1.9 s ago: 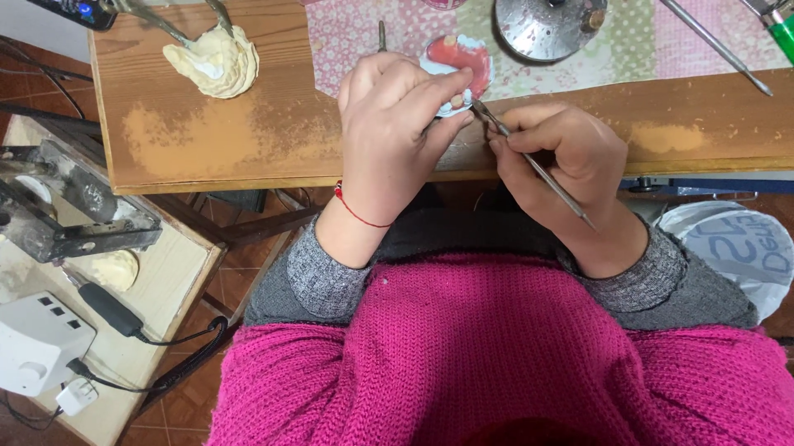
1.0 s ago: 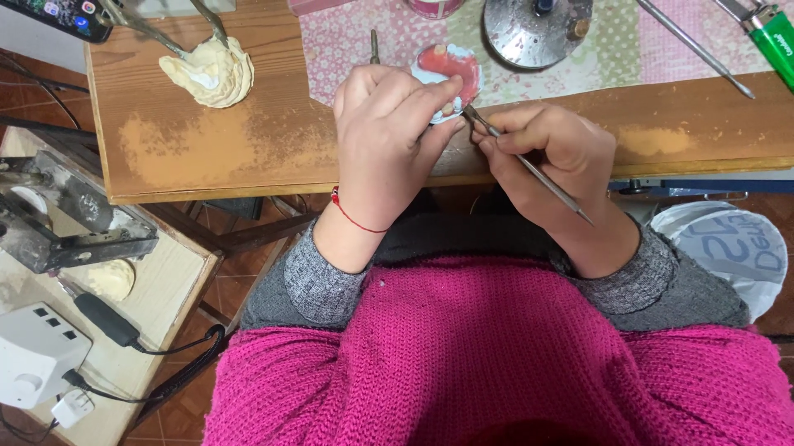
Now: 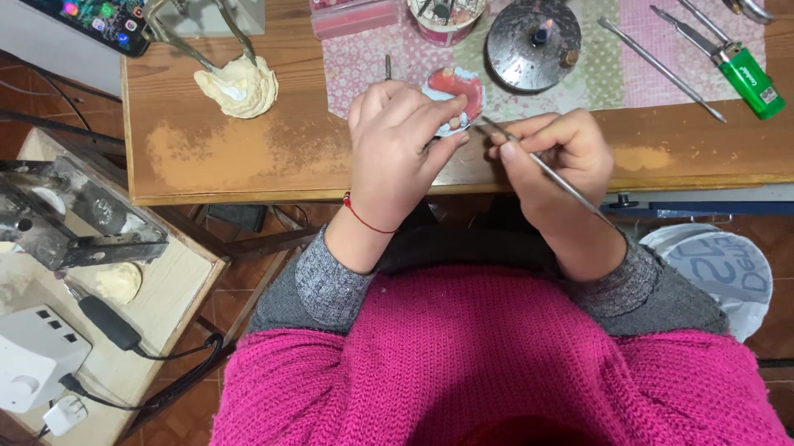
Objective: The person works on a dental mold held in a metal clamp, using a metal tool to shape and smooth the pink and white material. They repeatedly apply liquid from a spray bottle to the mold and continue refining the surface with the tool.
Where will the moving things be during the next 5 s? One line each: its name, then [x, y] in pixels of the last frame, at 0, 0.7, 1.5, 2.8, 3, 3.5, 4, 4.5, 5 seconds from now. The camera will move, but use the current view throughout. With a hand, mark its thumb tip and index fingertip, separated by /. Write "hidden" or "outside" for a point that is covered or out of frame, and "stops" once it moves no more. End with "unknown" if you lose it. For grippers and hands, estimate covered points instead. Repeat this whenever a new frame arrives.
pale blue dental mold with pink wax on a metal clamp: [453, 99] [445, 103] [443, 107] [441, 109] [442, 110] [441, 109] [441, 110] [450, 111] [461, 119]
metal wax spatula: [543, 167] [503, 149] [494, 148] outside outside outside outside outside [610, 81]
left hand: [463, 137]/[457, 106] [454, 138]/[446, 113] [456, 141]/[445, 112] [455, 146]/[445, 116] [454, 147]/[444, 119] [455, 148]/[444, 117] [457, 152]/[445, 119] [455, 157]/[445, 106] [463, 165]/[454, 69]
right hand: [507, 143]/[528, 142] [470, 121]/[475, 118] [466, 123]/[477, 125] outside outside outside outside outside [619, 90]/[621, 71]

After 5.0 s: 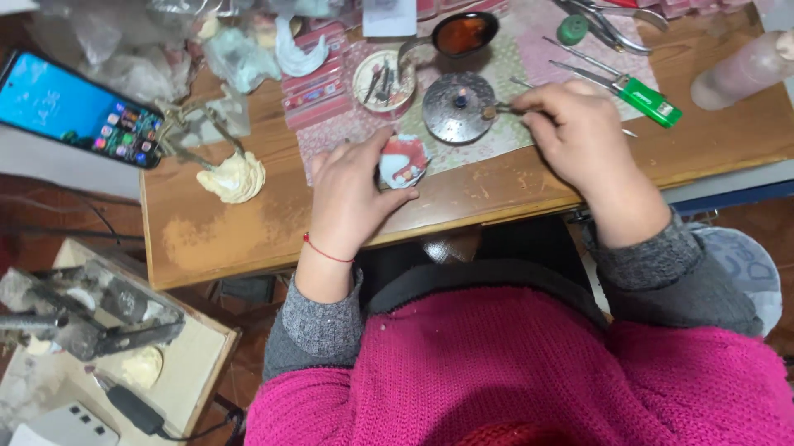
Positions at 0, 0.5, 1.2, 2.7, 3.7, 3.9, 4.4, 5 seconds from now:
pale blue dental mold with pink wax on a metal clamp: [402, 161] [393, 155] [385, 152] [384, 153] [383, 152] [382, 153] [387, 155] [389, 155]
metal wax spatula: [521, 109] [546, 116] stops
translucent pinkish bottle with nozzle: [742, 72] [742, 72] [494, 173] [448, 181] [793, 69] [772, 78] stops
green lighter: [648, 102] [648, 102] [648, 102] [648, 102] [648, 102] [648, 102] [654, 72] [634, 75]
left hand: [414, 198]/[386, 125] [419, 182]/[381, 133] [419, 187]/[360, 130] [421, 191]/[363, 135] [420, 183]/[366, 135] [419, 184]/[370, 135] [421, 191]/[372, 130] [425, 190]/[372, 130]
right hand: [527, 115]/[522, 101] [705, 106]/[785, 94] [466, 203]/[498, 144] [435, 208]/[455, 159] [765, 94]/outside [673, 103]/[694, 95] [676, 100]/[665, 92] [613, 77]/[616, 79]

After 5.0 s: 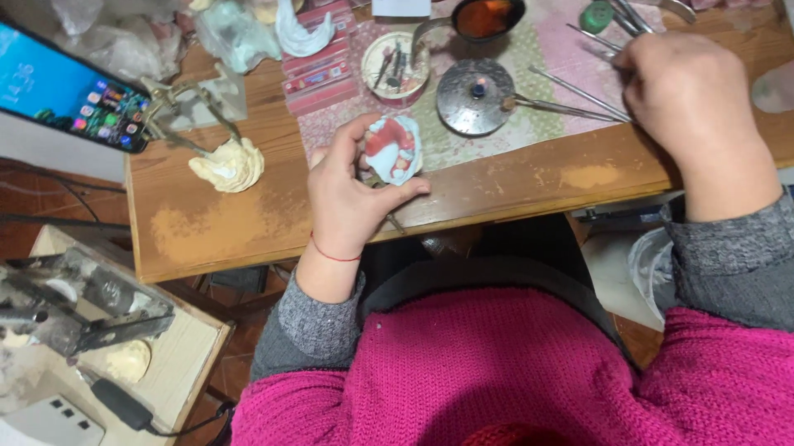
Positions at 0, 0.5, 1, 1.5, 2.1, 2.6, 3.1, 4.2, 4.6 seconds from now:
flat-handled metal scalpel: [604, 56] [446, 159] [444, 147] [437, 144] [430, 153] [429, 154] [430, 156] [454, 149] [640, 248]
right hand: [631, 69]/[634, 72] [462, 164]/[455, 148] [429, 170]/[457, 157] [420, 170]/[459, 155] [422, 175]/[457, 161] [424, 173]/[460, 161] [425, 174]/[461, 164] [457, 163]/[468, 168] [684, 188]/[688, 215]

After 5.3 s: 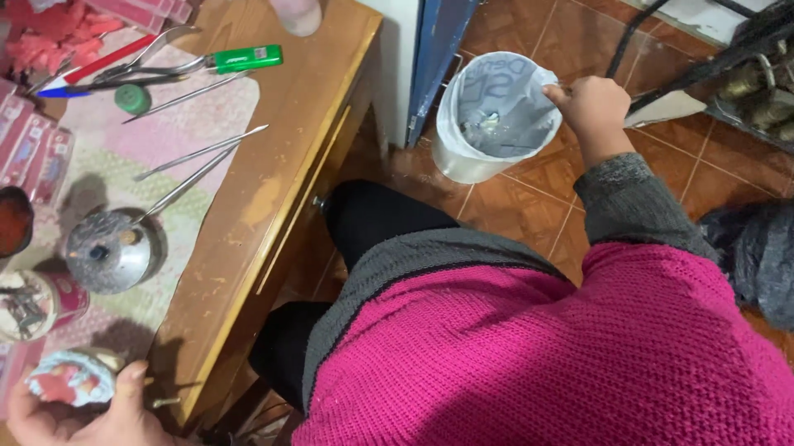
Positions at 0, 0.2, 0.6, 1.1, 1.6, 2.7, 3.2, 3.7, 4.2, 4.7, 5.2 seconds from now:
pale blue dental mold with pink wax on a metal clamp: [72, 378] [70, 382] [79, 398] [77, 396] [73, 408] [71, 405] [78, 399] [82, 389] [90, 386] [83, 400] [82, 400]
translucent pinkish bottle with nozzle: [298, 12] [298, 12] [298, 12] [298, 12] [166, 281] [102, 395] [161, 151] [274, 17] [255, 48] hidden hidden
flat-handled metal scalpel: [564, 89] [515, 90] [224, 153] [205, 155] [205, 155] [205, 155] [205, 155] [205, 155] [204, 151] [254, 106] [190, 221]
left hand: [147, 357]/[39, 369] [145, 358]/[31, 375] [146, 373]/[39, 390] [144, 373]/[25, 397] [144, 379]/[16, 409] [155, 384]/[18, 406] [152, 375]/[28, 394] [154, 366]/[37, 387] [162, 364]/[44, 385] [157, 373]/[29, 400] [159, 372]/[26, 403]
right hand: [544, 91]/[571, 100] [502, 93]/[515, 94] [254, 149]/[245, 147] [317, 31]/outside [187, 306]/[166, 241] [173, 380]/[104, 347] [183, 164]/[176, 103] [286, 15]/outside [246, 136]/[256, 132] [288, 87]/[277, 83] [215, 206]/[195, 194]

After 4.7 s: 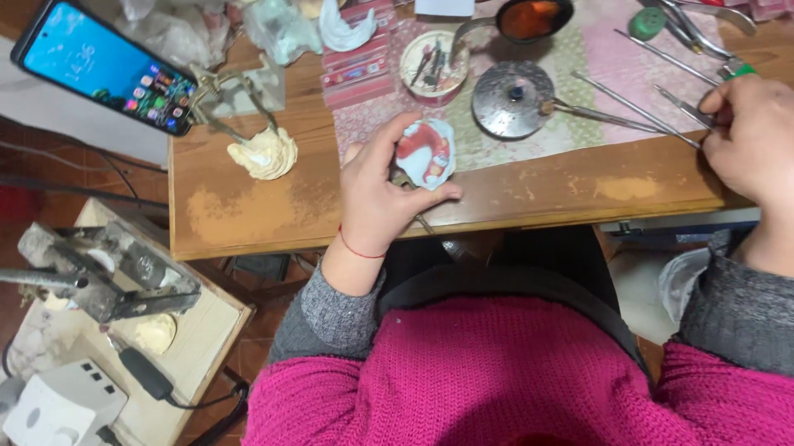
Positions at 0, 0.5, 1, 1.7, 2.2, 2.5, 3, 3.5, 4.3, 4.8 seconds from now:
flat-handled metal scalpel: [695, 114] [612, 142] [467, 148] [458, 138] [456, 140] [456, 141] [456, 146] stops
left hand: [463, 193]/[416, 117] [466, 194]/[416, 116] [467, 181]/[409, 112] [462, 167]/[408, 106] [460, 167]/[408, 109] [463, 176]/[411, 111] [466, 178]/[412, 112] stops
right hand: [718, 129]/[721, 119] [605, 145]/[612, 124] [462, 161]/[495, 164] [450, 162]/[500, 156] [449, 167]/[496, 152] [451, 169]/[498, 156] [450, 166]/[500, 158] [457, 167]/[504, 157] [453, 167]/[497, 163] [455, 166]/[491, 177]

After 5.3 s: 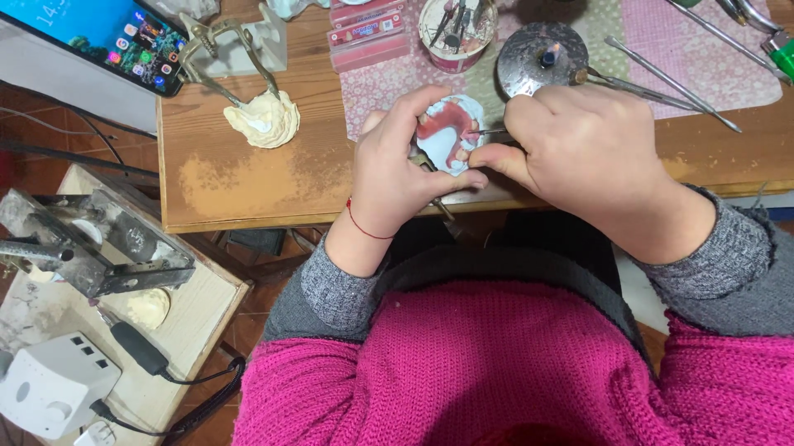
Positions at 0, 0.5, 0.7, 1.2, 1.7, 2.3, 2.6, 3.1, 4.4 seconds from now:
pale blue dental mold with pink wax on a metal clamp: [449, 133] [446, 131] [445, 131] [446, 132] [447, 131] [451, 127] [454, 129] [456, 132] [450, 104]
left hand: [487, 182]/[442, 91] [488, 181]/[439, 91] [488, 181]/[436, 91] [485, 179]/[437, 91] [485, 175]/[439, 92] [491, 168]/[441, 86] [493, 166]/[446, 90] [493, 174]/[452, 91] [450, 151]/[452, 58]
right hand: [475, 157]/[535, 140] [472, 156]/[523, 153] [473, 154]/[521, 155] [474, 152]/[513, 154] [477, 151]/[506, 155] [481, 147]/[516, 153] [485, 149]/[519, 154] [485, 153]/[500, 162] outside

